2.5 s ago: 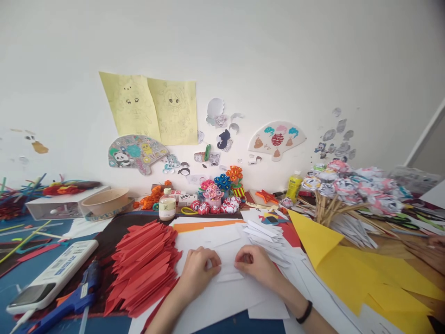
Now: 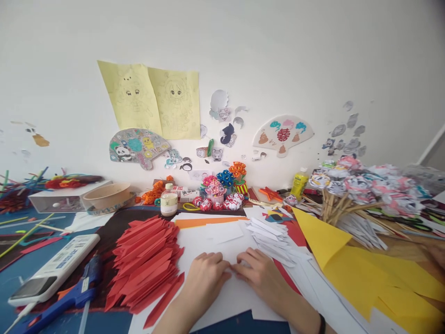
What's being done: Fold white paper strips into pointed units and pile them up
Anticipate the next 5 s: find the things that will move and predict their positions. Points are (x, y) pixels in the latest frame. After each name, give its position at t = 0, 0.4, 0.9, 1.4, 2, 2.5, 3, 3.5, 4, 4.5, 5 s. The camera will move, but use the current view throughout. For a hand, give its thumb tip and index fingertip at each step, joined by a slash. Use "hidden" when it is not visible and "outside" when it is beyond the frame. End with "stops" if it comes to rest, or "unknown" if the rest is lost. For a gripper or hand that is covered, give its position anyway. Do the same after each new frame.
white paper strip: (230, 269) (233, 272) (233, 272) (229, 272) (233, 274) (233, 270) (236, 268) (237, 276) (237, 268) (240, 268) (240, 270)
left hand: (227, 271)/(228, 270) (225, 277)/(223, 277) (223, 273)/(223, 282) (222, 273)/(222, 283) (223, 273)/(222, 282) (224, 272)/(226, 269) (222, 268)/(226, 274) (227, 280)/(223, 289) (224, 268)/(224, 276) (231, 265)/(231, 273) (231, 269)/(229, 275)
right hand: (239, 269)/(233, 269) (240, 264)/(236, 269) (240, 265)/(234, 268) (237, 272)/(231, 276) (243, 263)/(245, 277) (239, 268)/(234, 269) (247, 264)/(244, 273) (255, 274)/(245, 281) (249, 267)/(248, 271) (249, 264)/(251, 273) (248, 268)/(251, 278)

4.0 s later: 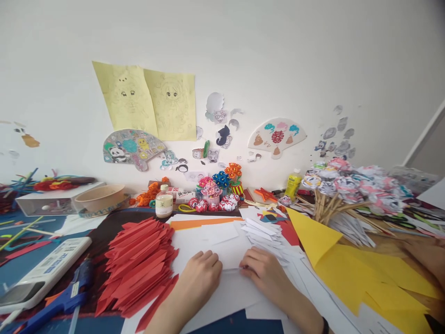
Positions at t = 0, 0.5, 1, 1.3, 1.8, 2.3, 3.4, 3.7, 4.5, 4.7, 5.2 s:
white paper strip: (231, 268) (234, 268) (233, 270) (231, 271) (232, 272) (232, 269) (228, 252) (228, 250) (228, 260) (227, 262) (230, 264)
left hand: (218, 269)/(218, 276) (225, 265)/(225, 273) (225, 269)/(223, 275) (225, 270)/(223, 280) (228, 270)/(230, 276) (225, 267)/(228, 271) (214, 251)/(218, 253) (214, 249)/(217, 252) (222, 261)/(225, 264) (221, 262)/(224, 267) (221, 264)/(222, 268)
right hand: (242, 267)/(242, 271) (242, 264)/(244, 273) (241, 268)/(244, 277) (238, 270)/(237, 274) (238, 273)/(237, 280) (237, 268)/(237, 274) (241, 251)/(239, 253) (241, 248)/(238, 252) (235, 258)/(232, 262) (234, 261)/(231, 265) (244, 263)/(237, 270)

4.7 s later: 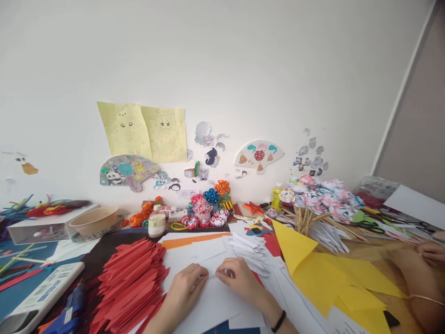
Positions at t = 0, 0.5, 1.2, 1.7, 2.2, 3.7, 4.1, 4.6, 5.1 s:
white paper strip: (212, 275) (215, 277) (212, 273) (210, 271) (212, 274) (251, 243) (246, 240) hidden hidden
left hand: (206, 275)/(209, 280) (206, 277)/(208, 281) (202, 272)/(207, 260) (205, 274)/(206, 276) (208, 274)/(206, 277) (202, 258)/(204, 255) (196, 252)/(200, 255) (197, 248)/(198, 253) (199, 259)/(209, 246)
right hand: (219, 274)/(216, 278) (228, 275)/(222, 282) (222, 267)/(227, 278) (218, 272)/(217, 277) (218, 271)/(218, 276) (259, 243)/(256, 240) (257, 246)/(254, 242) (206, 242)/(206, 250) (210, 247)/(209, 253)

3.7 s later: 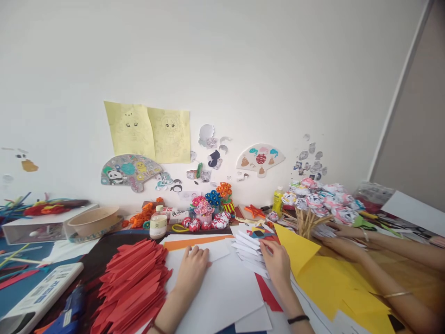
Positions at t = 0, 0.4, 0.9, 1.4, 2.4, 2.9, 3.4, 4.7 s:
white paper strip: (215, 252) (211, 247) (210, 248) (215, 248) (208, 263) (208, 265) (208, 267) (210, 277)
left hand: (207, 258)/(208, 256) (201, 251)/(205, 255) (202, 247)/(203, 253) (204, 259)/(214, 245) (208, 248)/(210, 249) (208, 249)/(211, 252) (209, 249)/(210, 253) (208, 248)/(209, 256)
right hand: (263, 243)/(260, 240) (263, 245)/(260, 241) (212, 242)/(211, 250) (216, 246)/(215, 253) (209, 256)/(210, 254) (214, 251)/(216, 251) (215, 249)/(216, 251) (213, 253)/(216, 257)

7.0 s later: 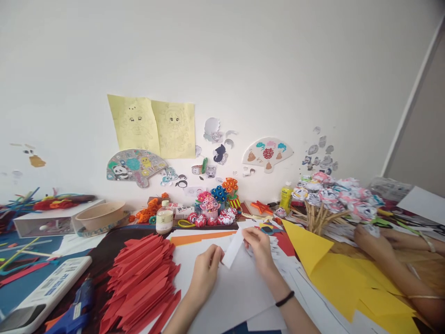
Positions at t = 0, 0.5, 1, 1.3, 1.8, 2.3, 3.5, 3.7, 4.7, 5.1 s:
white paper strip: (233, 249) (221, 271) (230, 258) (231, 252) (231, 245) (226, 273) (212, 249) (219, 260) (223, 252) (221, 254)
left hand: (222, 249)/(225, 262) (220, 250)/(220, 258) (221, 259)/(223, 265) (217, 259)/(220, 265) (217, 246)/(217, 251) (215, 248)/(215, 259) (195, 238)/(198, 247) (207, 243)/(207, 253) (215, 244)/(216, 249) (218, 246)/(219, 243)
right hand: (244, 229)/(244, 236) (225, 245)/(224, 250) (234, 237)/(234, 241) (241, 232)/(240, 235) (244, 230)/(242, 234) (224, 258)/(228, 269) (228, 246)/(225, 251) (222, 255)/(218, 244) (230, 245)/(222, 253) (225, 255)/(219, 240)

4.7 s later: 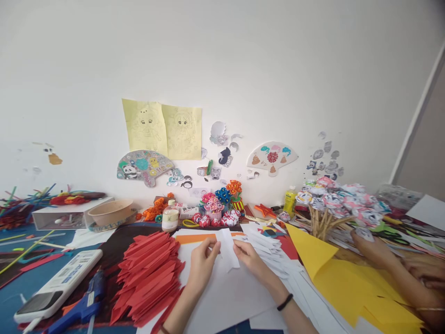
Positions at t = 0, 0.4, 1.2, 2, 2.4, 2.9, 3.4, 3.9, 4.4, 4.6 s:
right hand: (234, 244)/(226, 252) (229, 253)/(224, 240) (228, 256)/(226, 239) (225, 256)/(224, 239) (226, 258)/(221, 242) stops

